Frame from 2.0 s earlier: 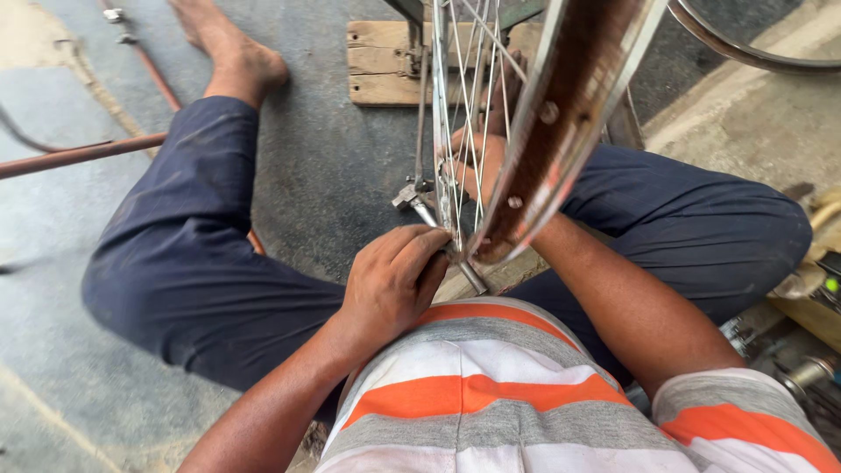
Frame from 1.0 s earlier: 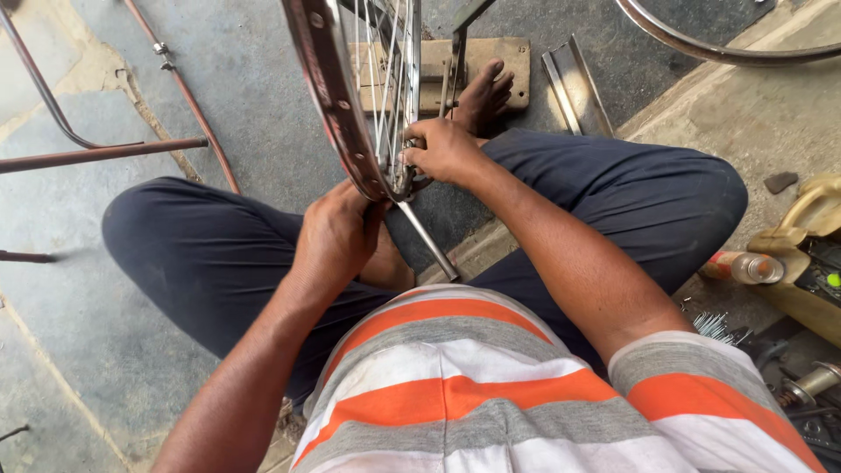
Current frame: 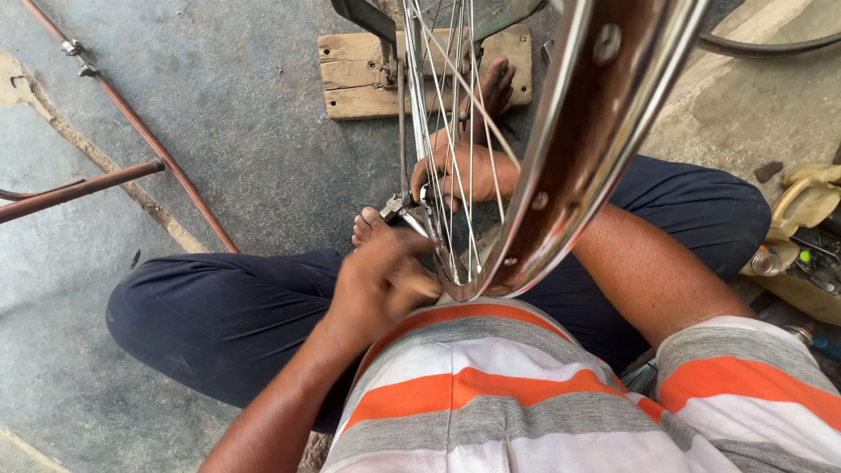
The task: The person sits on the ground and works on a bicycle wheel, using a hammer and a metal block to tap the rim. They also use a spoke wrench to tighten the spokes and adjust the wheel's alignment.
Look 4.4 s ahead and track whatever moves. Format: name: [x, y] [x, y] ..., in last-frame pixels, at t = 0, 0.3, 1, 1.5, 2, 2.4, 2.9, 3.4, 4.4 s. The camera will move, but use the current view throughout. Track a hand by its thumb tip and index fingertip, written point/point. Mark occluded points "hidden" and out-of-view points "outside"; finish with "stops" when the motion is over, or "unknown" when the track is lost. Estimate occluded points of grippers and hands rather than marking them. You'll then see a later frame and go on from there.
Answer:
spoked bicycle wheel with rusty rim: [545, 138] [522, 137] [527, 141] [517, 145] [521, 141] [524, 136] [531, 132] [507, 131] [511, 116]
small round metal spoke wrench: [427, 192] [414, 184] [428, 185] [425, 181] [432, 198] [433, 209] [433, 207] [425, 213] [405, 208]
left hand: [423, 262]/[425, 236] [413, 186]/[418, 169] [432, 191]/[428, 170] [431, 186]/[425, 178] [431, 201]/[427, 182] [429, 212]/[427, 194] [427, 216]/[425, 201] [420, 218]/[420, 202] [403, 212]/[409, 194]
right hand: [438, 193]/[419, 196] [449, 193]/[434, 166] [467, 267]/[459, 239] [461, 266]/[465, 249] [461, 244]/[455, 217] [438, 236]/[433, 207] [439, 237]/[437, 211] [443, 240]/[445, 210] [442, 238]/[443, 205]

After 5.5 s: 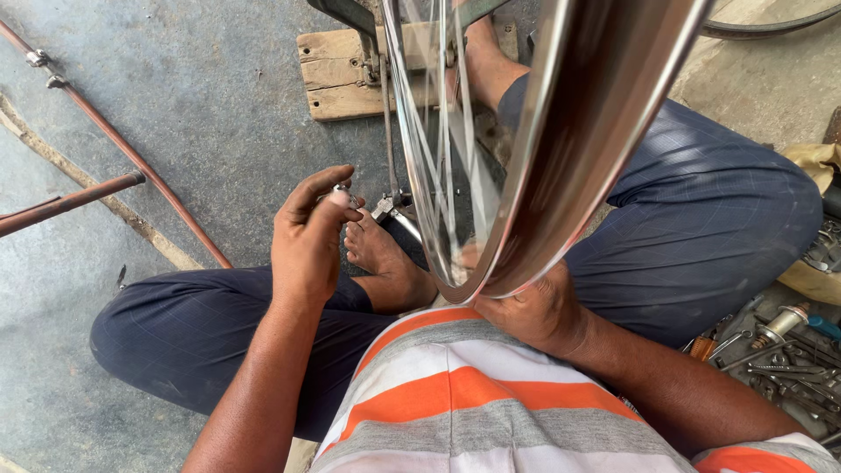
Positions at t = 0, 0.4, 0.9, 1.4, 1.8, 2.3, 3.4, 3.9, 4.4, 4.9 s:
spoked bicycle wheel with rusty rim: [532, 145] [526, 147] [512, 141] [517, 144] [505, 136] [498, 134] [483, 138] [471, 139] [491, 141] [486, 139]
small round metal spoke wrench: [342, 193] [357, 194] [370, 194] [411, 182] [407, 177] [418, 190] hidden hidden hidden [405, 173]
left hand: [342, 200]/[345, 171] [363, 203]/[353, 170] [372, 203]/[363, 171] [412, 192]/[408, 164] [408, 186]/[411, 159] [417, 191]/[418, 179] [430, 223]/[427, 199] [427, 201]/[407, 192] [421, 202]/[421, 193] [404, 177]/[408, 161]
right hand: [457, 293]/[467, 264] [454, 289]/[467, 262] [443, 271]/[445, 246] [448, 268]/[448, 244] [448, 268]/[449, 248] [446, 271]/[454, 252] [458, 274]/[467, 262] [451, 267]/[456, 258] [450, 264]/[453, 240] [449, 276]/[453, 255]

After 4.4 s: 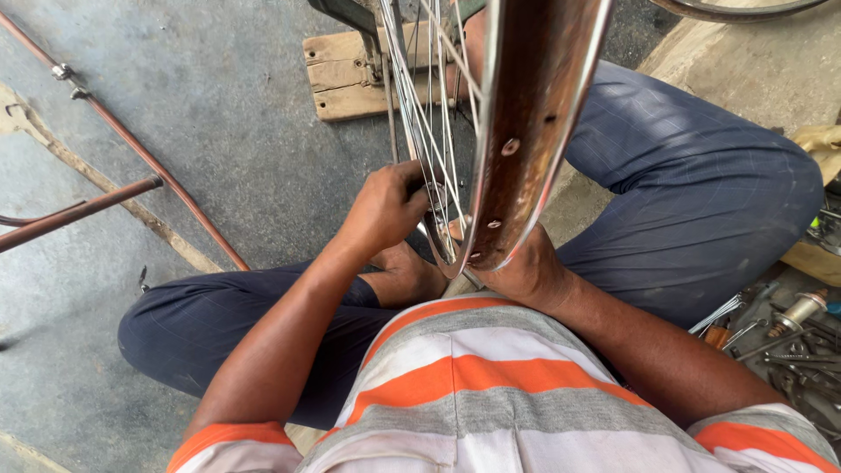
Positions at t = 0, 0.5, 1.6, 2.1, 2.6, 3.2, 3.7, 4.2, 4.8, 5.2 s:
small round metal spoke wrench: hidden [412, 166] [423, 170] [423, 179] [423, 188] [421, 199] [408, 176] [413, 170] [415, 166] [418, 164]
left hand: [427, 194]/[428, 185] [411, 170]/[414, 154] [429, 177]/[409, 174] [423, 194]/[415, 182] [420, 191]/[417, 183] [411, 198]/[409, 185] [396, 170]/[404, 156] [403, 176]/[401, 164] [427, 176]/[410, 161] [415, 179]/[412, 144]

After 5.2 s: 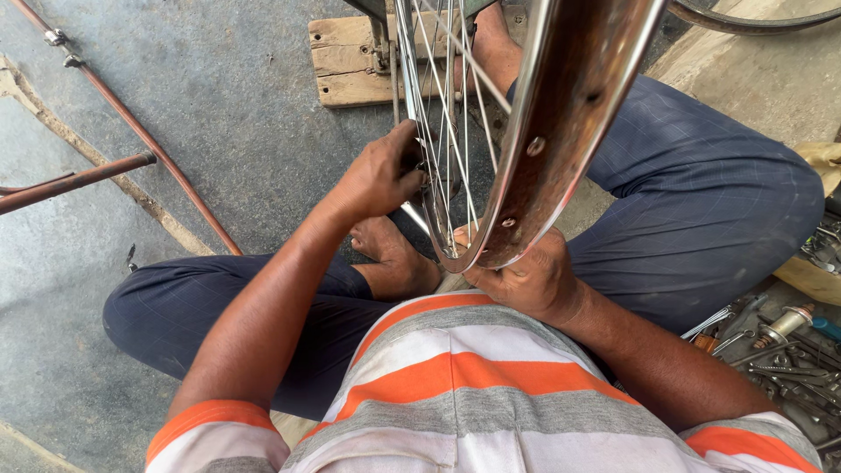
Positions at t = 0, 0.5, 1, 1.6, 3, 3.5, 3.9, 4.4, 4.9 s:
spoked bicycle wheel with rusty rim: [523, 131] [503, 129] [504, 135] [505, 135] [502, 129] [501, 132] [507, 130] [507, 131] [517, 133]
small round metal spoke wrench: [424, 160] [424, 174] [421, 174] [411, 167] [419, 173] [435, 149] [448, 131] stops
left hand: [421, 176]/[420, 139] [420, 184]/[422, 167] [415, 181]/[419, 169] [412, 174]/[416, 158] [451, 290]/[438, 267] [473, 293]/[452, 260] [423, 250]/[416, 216] [436, 261]/[428, 233] [441, 258]/[439, 234]
right hand: [454, 264]/[465, 242] [476, 240]/[473, 226] [476, 221]/[468, 204] [467, 202]/[464, 189] [416, 173]/[409, 158] [421, 143]/[423, 128] [448, 127]/[446, 113] [446, 134]/[447, 118] [443, 136]/[445, 119]

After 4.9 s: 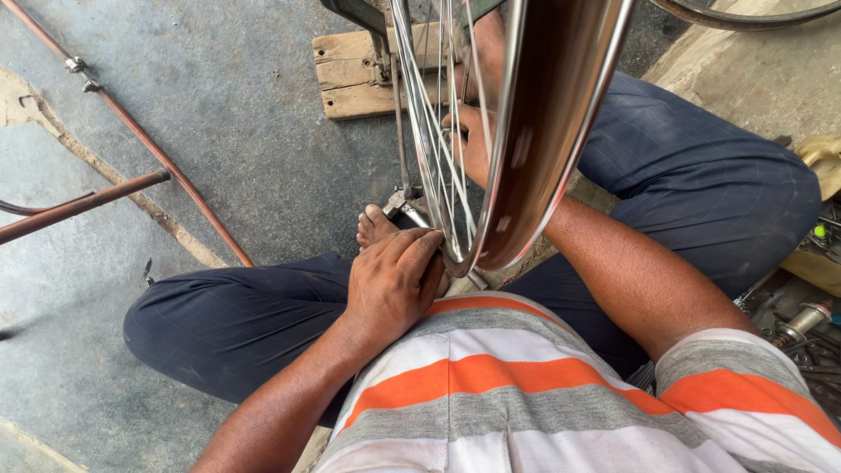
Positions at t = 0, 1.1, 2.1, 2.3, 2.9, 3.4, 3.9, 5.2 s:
spoked bicycle wheel with rusty rim: [513, 131] [498, 133] [506, 137] [505, 135] [482, 136] [490, 132] [484, 72] [515, 155]
small round metal spoke wrench: [448, 134] [440, 133] [427, 159] [427, 156] [429, 184] [439, 195] hidden [437, 165]
left hand: [442, 258]/[439, 234] [437, 267]/[435, 245] [440, 267]/[436, 244] [441, 266]/[437, 245] [436, 269]/[431, 242] [437, 276]/[440, 254] [431, 271]/[438, 242] [438, 273]/[439, 250]
right hand: [444, 138]/[445, 120] [450, 138]/[444, 121] [424, 175]/[419, 161] [415, 175]/[423, 160] [434, 190]/[421, 170] [442, 188]/[421, 180] [428, 193]/[428, 175] [441, 161]/[441, 144]

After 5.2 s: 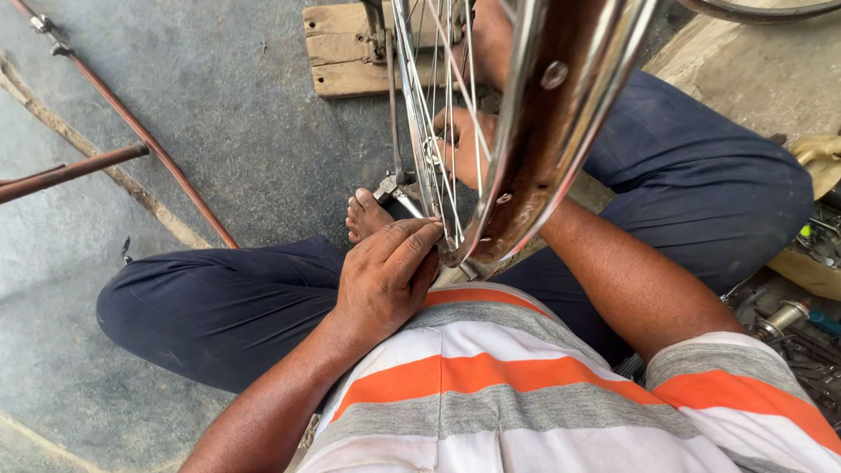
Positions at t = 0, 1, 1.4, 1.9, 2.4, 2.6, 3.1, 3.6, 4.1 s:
spoked bicycle wheel with rusty rim: [515, 131] [517, 130] [513, 132] [510, 134] [502, 132] [498, 133] [505, 131] [493, 131] [495, 132]
small round metal spoke wrench: [432, 150] [428, 144] [425, 146] [426, 151] [421, 148] [422, 153] [420, 149] [415, 153] [416, 144]
right hand: [436, 145]/[437, 128] [425, 138]/[423, 138] [423, 145]/[422, 141] [425, 147]/[430, 138] [412, 168]/[425, 137] [413, 176]/[438, 147] [414, 173]/[426, 149] [420, 161]/[419, 142] [419, 151]/[412, 127]

